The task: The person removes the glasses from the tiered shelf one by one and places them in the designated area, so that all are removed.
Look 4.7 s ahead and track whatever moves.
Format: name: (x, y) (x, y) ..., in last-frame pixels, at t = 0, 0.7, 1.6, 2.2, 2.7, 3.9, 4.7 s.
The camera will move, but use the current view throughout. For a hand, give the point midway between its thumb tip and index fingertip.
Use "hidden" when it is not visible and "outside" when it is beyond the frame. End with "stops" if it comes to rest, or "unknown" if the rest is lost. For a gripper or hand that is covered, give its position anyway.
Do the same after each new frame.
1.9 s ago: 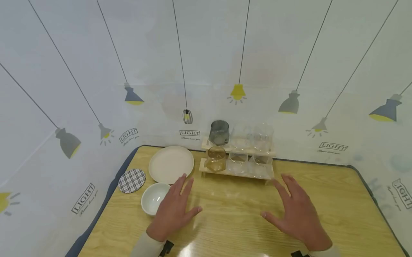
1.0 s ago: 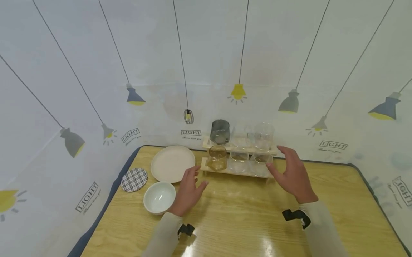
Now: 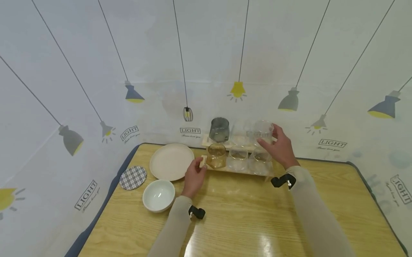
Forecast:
clear faceted glass: (263, 134) (267, 134) (293, 160) (291, 172) (291, 172) hidden hidden
right hand: (263, 131) (266, 131) (292, 156) (289, 167) (290, 167) (268, 139) (243, 127)

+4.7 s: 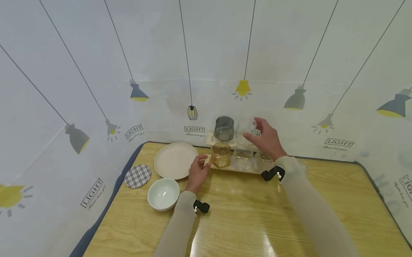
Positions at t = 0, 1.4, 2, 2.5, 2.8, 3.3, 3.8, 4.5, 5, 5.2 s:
clear faceted glass: (246, 131) (263, 132) (289, 143) (312, 151) (317, 156) (329, 163) (326, 178) stops
right hand: (248, 126) (262, 128) (286, 139) (307, 145) (314, 149) (327, 156) (322, 170) (322, 171) (326, 168) (328, 163)

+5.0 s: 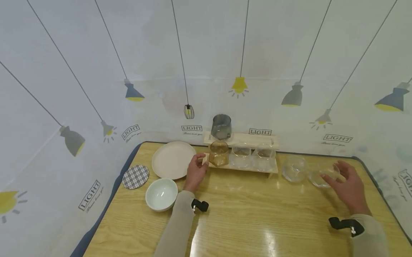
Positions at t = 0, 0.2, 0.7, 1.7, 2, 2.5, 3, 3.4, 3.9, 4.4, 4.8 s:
dark gray faceted glass: (221, 126) (221, 126) (221, 126) (221, 126) (221, 126) (221, 126) (223, 125) (231, 126) (254, 132) (281, 142) (305, 147)
right hand: (324, 165) (326, 159) (313, 146) (250, 126) (233, 125) (221, 123) (223, 123) (231, 123) (254, 129) (280, 138) (302, 143)

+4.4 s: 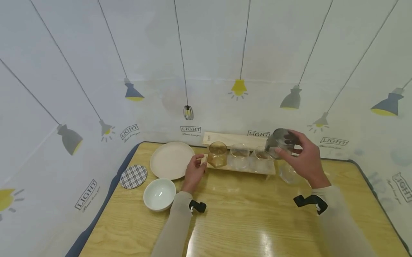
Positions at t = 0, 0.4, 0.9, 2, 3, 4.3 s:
dark gray faceted glass: (279, 143) (303, 149) (325, 156) (354, 172) (349, 180) (351, 179)
right hand: (278, 140) (300, 145) (325, 151) (356, 168) (350, 176) (319, 157)

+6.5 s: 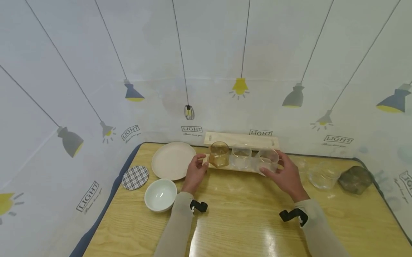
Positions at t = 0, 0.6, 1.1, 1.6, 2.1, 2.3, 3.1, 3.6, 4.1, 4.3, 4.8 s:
clear gold-rimmed glass: (266, 161) (277, 171) (289, 183) (297, 190) (299, 192) stops
right hand: (264, 157) (275, 168) (285, 177) (295, 183) (297, 185) (297, 185) (297, 172) (268, 158) (246, 154) (240, 154) (241, 155)

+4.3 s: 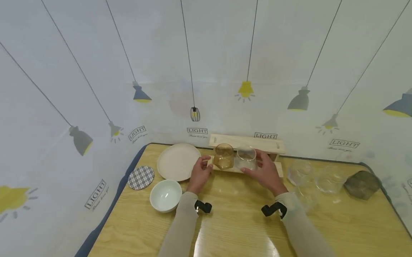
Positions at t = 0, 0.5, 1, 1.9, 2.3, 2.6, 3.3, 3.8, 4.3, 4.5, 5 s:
clear gold-rimmed glass: (245, 158) (246, 159) (250, 165) (281, 174) (309, 179) (329, 182) (354, 196) (341, 203) stops
right hand: (245, 156) (245, 157) (250, 163) (279, 170) (306, 175) (324, 177) (344, 192) (337, 198) (337, 197) (339, 195) (347, 187)

